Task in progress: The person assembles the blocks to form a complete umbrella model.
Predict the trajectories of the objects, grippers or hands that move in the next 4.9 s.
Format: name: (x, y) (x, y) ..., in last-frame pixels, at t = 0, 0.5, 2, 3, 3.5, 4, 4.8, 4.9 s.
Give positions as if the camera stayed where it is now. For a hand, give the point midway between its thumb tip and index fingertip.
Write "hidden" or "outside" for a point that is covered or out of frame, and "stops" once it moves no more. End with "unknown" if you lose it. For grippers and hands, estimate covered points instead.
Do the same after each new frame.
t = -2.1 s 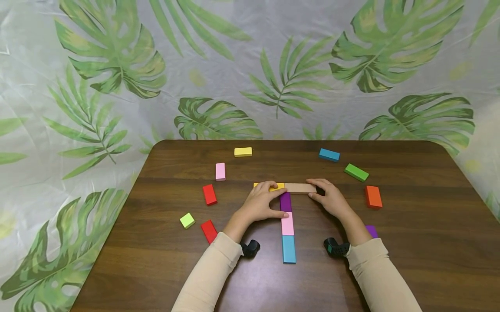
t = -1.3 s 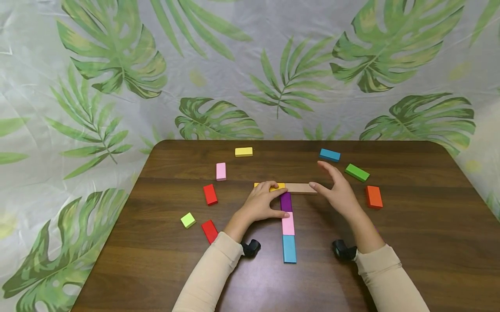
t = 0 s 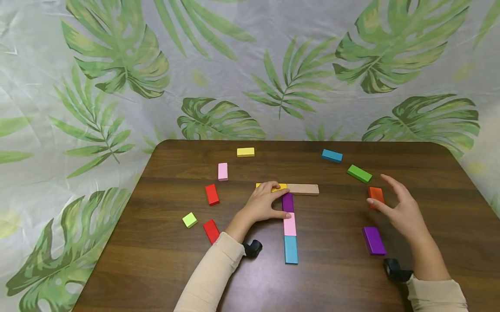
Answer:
orange block: (377, 196) (377, 196) (375, 202) (376, 195) (367, 187) (351, 181) (335, 185) (334, 185)
right hand: (376, 186) (380, 191) (375, 200) (375, 194) (366, 186) (350, 182) (333, 184) (333, 184)

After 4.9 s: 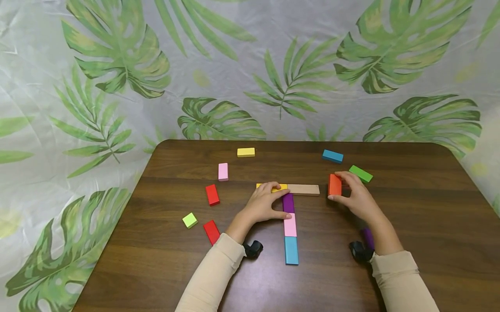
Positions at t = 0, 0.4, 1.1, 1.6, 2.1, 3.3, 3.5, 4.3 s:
orange block: (335, 185) (332, 188) (329, 188) (328, 188) stops
right hand: (334, 185) (331, 186) (328, 185) (331, 184) (331, 183) (328, 183) (329, 182) (342, 171)

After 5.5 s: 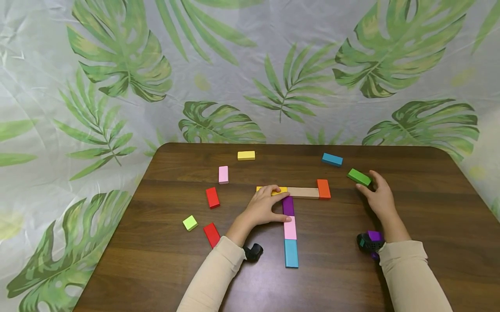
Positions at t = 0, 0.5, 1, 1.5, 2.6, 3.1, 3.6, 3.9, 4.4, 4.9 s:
green rectangular block: (359, 177) (358, 178) (358, 178) (360, 174) (341, 159) (329, 159) (323, 163) (318, 164) (315, 167) (314, 169)
right hand: (366, 175) (366, 180) (366, 180) (367, 178) (348, 162) (336, 162) (330, 165) (327, 166) (324, 168) (323, 169)

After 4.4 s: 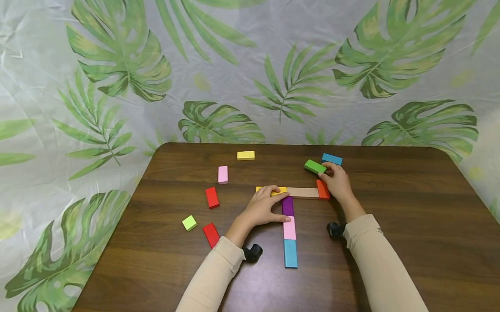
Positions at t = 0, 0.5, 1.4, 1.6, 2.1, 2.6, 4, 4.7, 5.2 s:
right hand: (323, 168) (323, 170) (323, 170) (322, 170) (321, 171) (321, 172) (329, 162) (333, 159) (333, 160)

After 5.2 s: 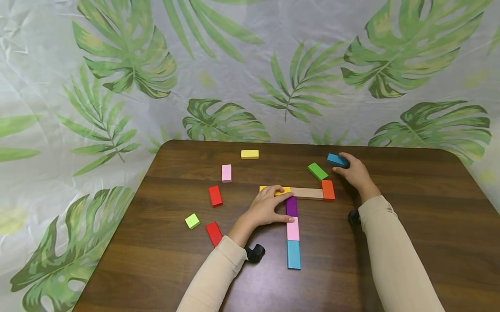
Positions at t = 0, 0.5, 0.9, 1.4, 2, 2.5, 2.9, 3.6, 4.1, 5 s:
small blue block: (337, 160) (336, 162) (336, 162) (334, 159) (321, 152) (310, 153) (302, 156) (300, 160) stops
right hand: (338, 160) (339, 162) (340, 164) (339, 159) (326, 152) (315, 153) (308, 156) (305, 159) stops

